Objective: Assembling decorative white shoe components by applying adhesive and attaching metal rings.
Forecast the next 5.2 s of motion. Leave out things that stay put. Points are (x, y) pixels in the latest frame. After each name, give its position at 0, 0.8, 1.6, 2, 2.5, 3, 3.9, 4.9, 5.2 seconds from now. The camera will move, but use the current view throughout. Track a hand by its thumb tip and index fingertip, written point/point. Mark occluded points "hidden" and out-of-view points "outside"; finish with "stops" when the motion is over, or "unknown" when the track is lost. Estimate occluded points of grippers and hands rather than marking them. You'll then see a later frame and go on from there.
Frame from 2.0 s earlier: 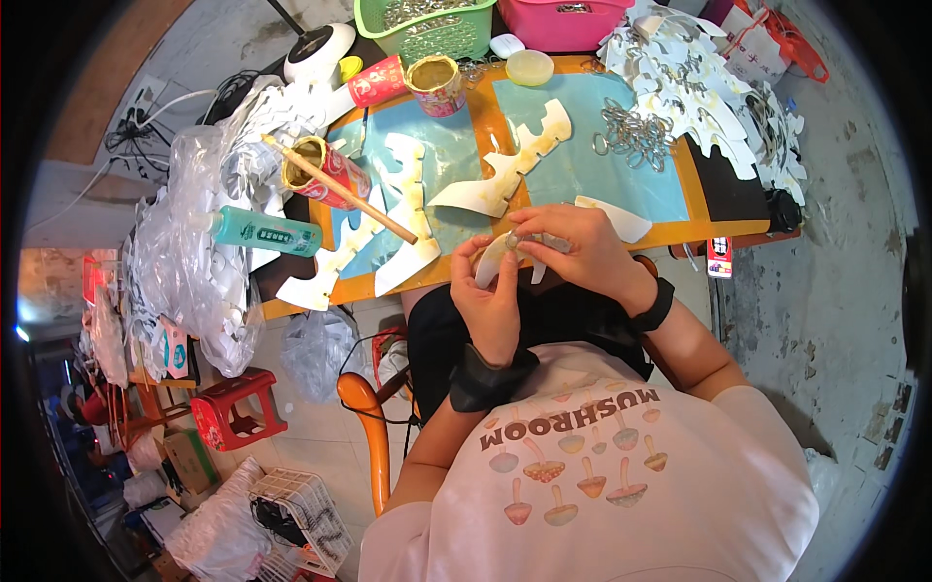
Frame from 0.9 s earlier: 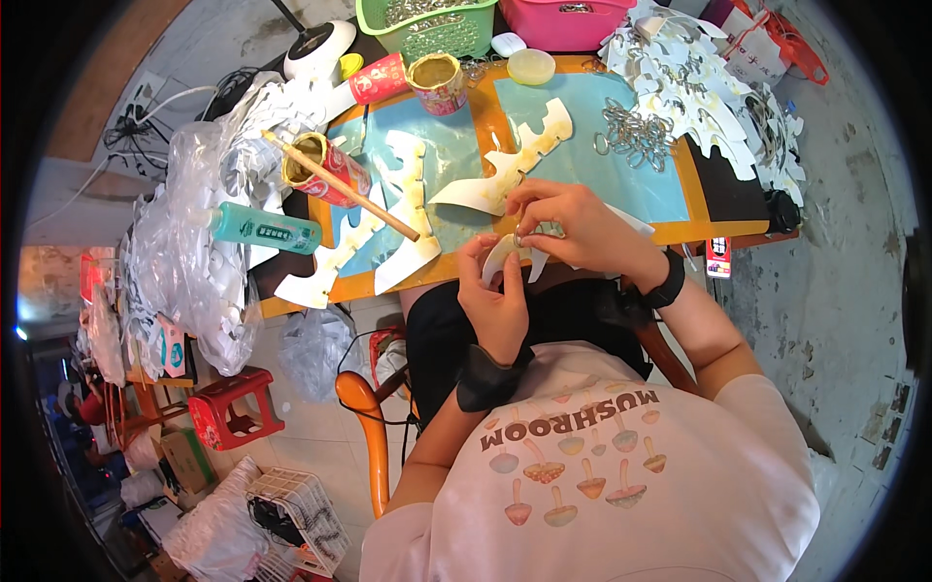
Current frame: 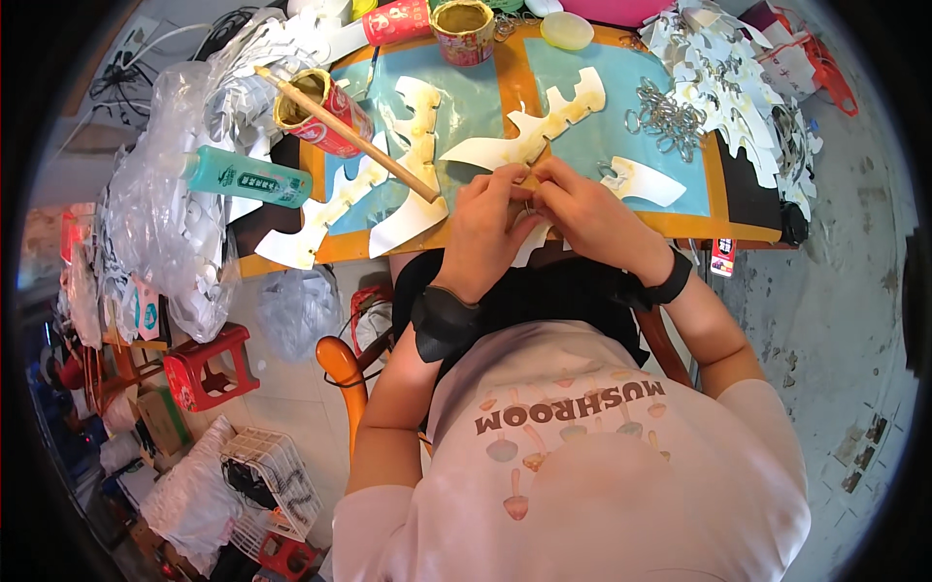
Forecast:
left hand: (534, 217)/(526, 176) (520, 229)/(532, 217) (521, 232)/(529, 220) (520, 219)/(532, 194) (520, 239)/(543, 220) (519, 242)/(541, 221) (512, 232)/(529, 208) (520, 235)/(529, 218) (522, 233)/(528, 220)
right hand: (544, 213)/(542, 200) (553, 214)/(539, 200) (564, 236)/(552, 217) (563, 236)/(552, 219) (569, 235)/(555, 214) (573, 242)/(556, 219) (572, 230)/(559, 193) (553, 228)/(531, 210) (548, 224)/(531, 203)

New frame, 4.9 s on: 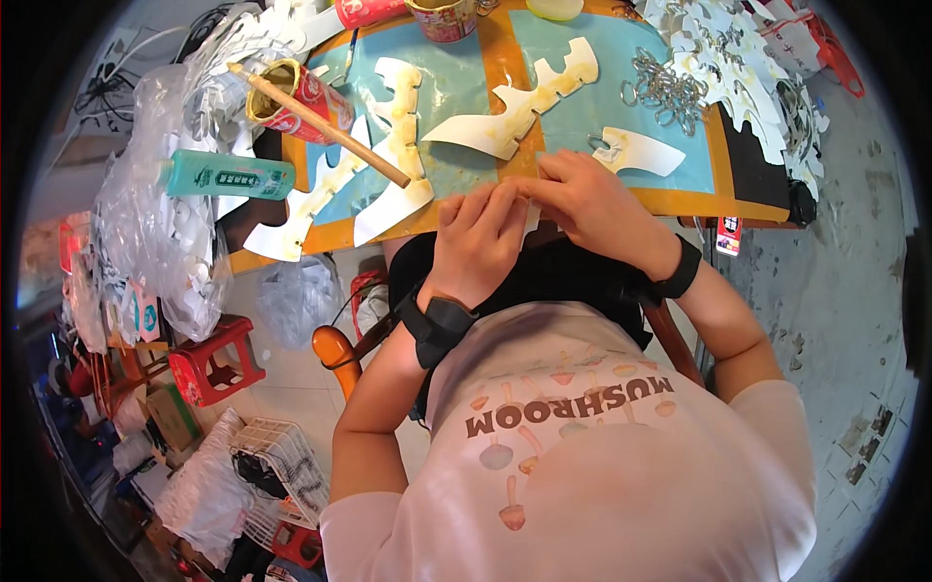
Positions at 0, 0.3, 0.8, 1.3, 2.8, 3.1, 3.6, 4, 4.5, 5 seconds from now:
white notched shoe piece with metal rings: (580, 180) (578, 180) (576, 181) (575, 180) (573, 183) (564, 193) (571, 187) stops
left hand: (512, 215)/(520, 198) (513, 214)/(519, 200) (520, 232)/(521, 220) (514, 197)/(509, 195) (496, 223)/(506, 197) (512, 222)/(520, 195) (522, 198)/(519, 199) (519, 195)/(514, 195) (521, 203)/(518, 197) (508, 208)/(517, 202)
right hand: (546, 208)/(522, 189) (541, 204)/(522, 182) (530, 206)/(516, 180) (530, 208)/(524, 186) (556, 212)/(538, 193) (573, 198)/(556, 173) (550, 208)/(539, 188) (540, 212)/(539, 198) (540, 195)/(538, 183) (547, 202)/(538, 190)

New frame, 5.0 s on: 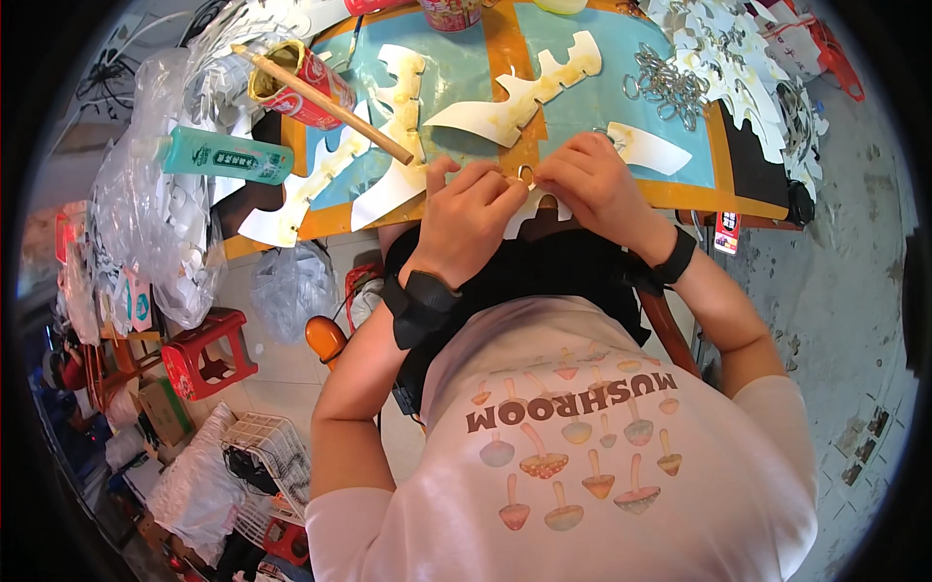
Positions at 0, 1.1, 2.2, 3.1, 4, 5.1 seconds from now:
white notched shoe piece with metal rings: (574, 182) (581, 180) (537, 200) (591, 265) (551, 203) (560, 217)
left hand: (509, 196)/(519, 190) (498, 236)/(525, 203) (553, 233)/(549, 209) (575, 268)/(572, 283) (593, 258)/(591, 243) (572, 297)/(574, 250)
right hand: (548, 192)/(540, 179) (565, 230)/(550, 209) (569, 208)/(564, 199) (617, 275)/(558, 249) (620, 232)/(606, 226) (582, 269)/(570, 252)

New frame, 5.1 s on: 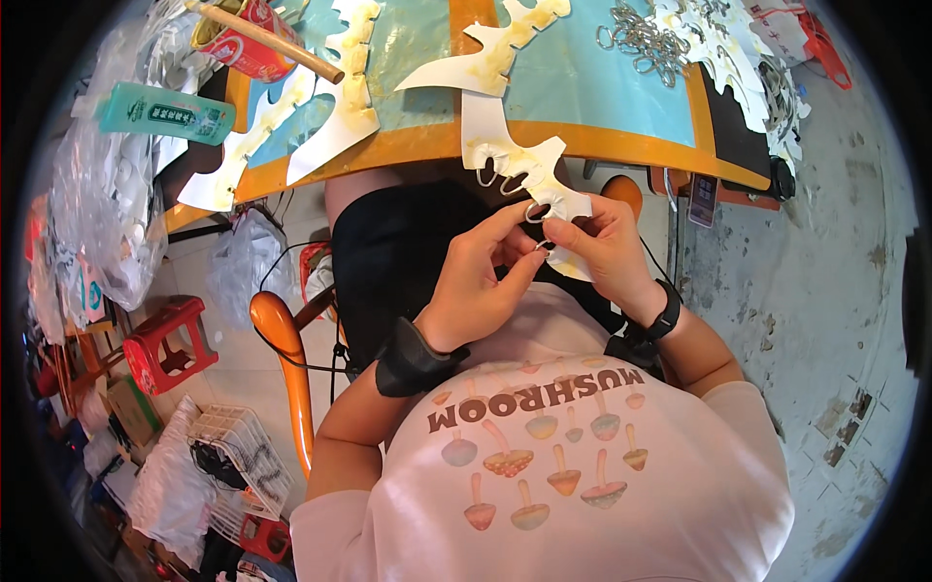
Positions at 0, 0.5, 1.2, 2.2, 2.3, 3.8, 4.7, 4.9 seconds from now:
white notched shoe piece with metal rings: (524, 169) (523, 169) (523, 169) (483, 247) (493, 254) (546, 336) (546, 324) (541, 323)
left hand: (538, 258)/(540, 205) (536, 245)/(528, 253) (522, 251)/(517, 252) (460, 302)/(457, 301) (468, 306)/(466, 305) (528, 336)/(523, 316) (521, 310)/(531, 311) (517, 306)/(522, 310)
right hand: (549, 226)/(535, 209) (548, 222)/(531, 212) (537, 232)/(524, 217) (730, 210)/(716, 192) (729, 209)/(720, 192) (560, 332)/(563, 319) (555, 307)/(545, 314) (550, 320)/(545, 314)

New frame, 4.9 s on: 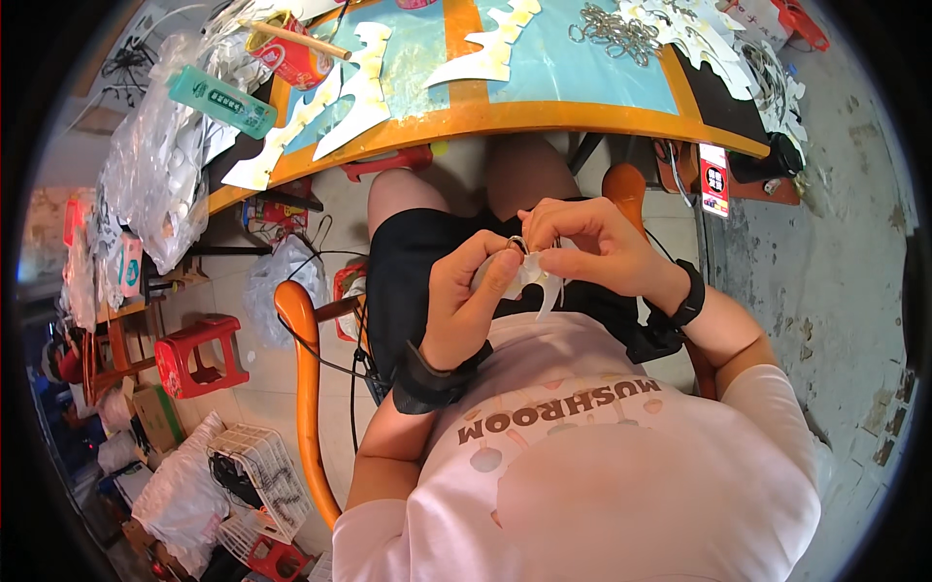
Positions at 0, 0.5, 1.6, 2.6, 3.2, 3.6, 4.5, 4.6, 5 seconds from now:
white notched shoe piece with metal rings: (536, 274) (540, 274) (523, 221) (335, 111) (351, 94) (344, 94) (337, 98) (332, 100) (302, 85)
wooden-handled glue brush: (299, 38) (299, 38) (299, 38) (274, 29) outside outside outside outside outside
left hand: (509, 256)/(518, 267) (512, 265)/(514, 262) (499, 243)/(508, 219) (297, 108)/(312, 102) (310, 53)/(325, 46) (314, 71)/(325, 61) (301, 69)/(312, 65) (297, 69)/(306, 65) (257, 82)/(274, 68)
right hand: (541, 263)/(539, 265) (544, 280)/(544, 276) (536, 243)/(542, 232) (348, 67)/(299, 48) outside unknown

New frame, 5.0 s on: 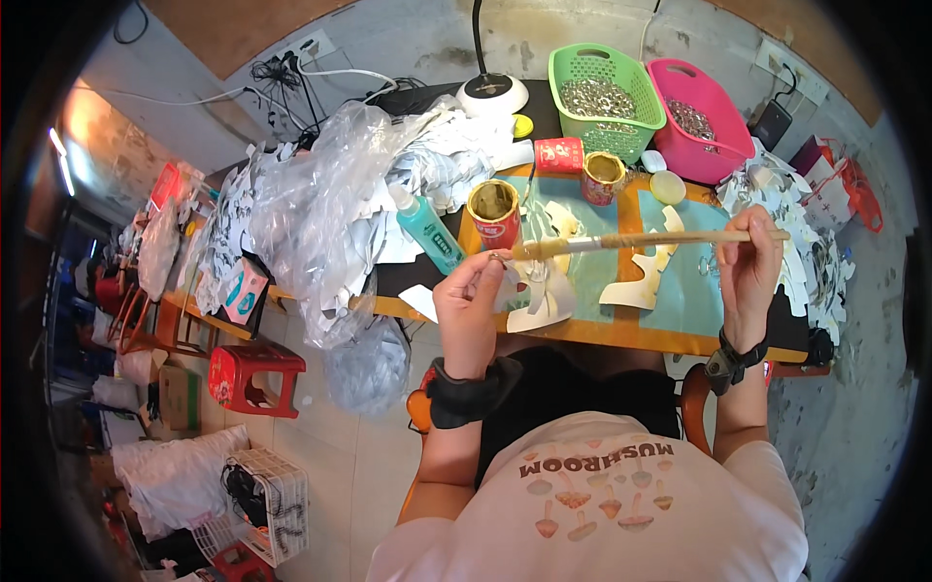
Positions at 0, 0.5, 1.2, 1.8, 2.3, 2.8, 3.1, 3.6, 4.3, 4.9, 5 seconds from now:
white notched shoe piece with metal rings: (536, 288) (545, 295) (546, 294) (545, 280) (550, 293) (566, 297) (588, 296) (609, 303) (631, 299) (622, 308) (623, 308)
wooden-handled glue brush: (651, 239) (669, 266) (674, 280) (665, 133) (543, 167) (551, 157) stops
left hand: (497, 262)/(511, 254) (505, 276)/(516, 256) (506, 276)/(517, 254) (499, 274)/(510, 253) (503, 291)/(515, 270) (525, 299)/(534, 279) (563, 309)/(568, 288) (581, 317)/(584, 296) (599, 316)/(612, 302) (625, 314)/(621, 299) (624, 310)/(622, 303)
right hand: (757, 214)/(739, 223) (782, 246)/(765, 256) (792, 264)/(778, 253) (786, 202)/(765, 186) (543, 143)/(555, 149) (596, 218)/(611, 172) (610, 316)/(615, 297) (613, 320)/(626, 316) (629, 306)/(640, 297) (642, 304)/(639, 296) (646, 306)/(637, 293)

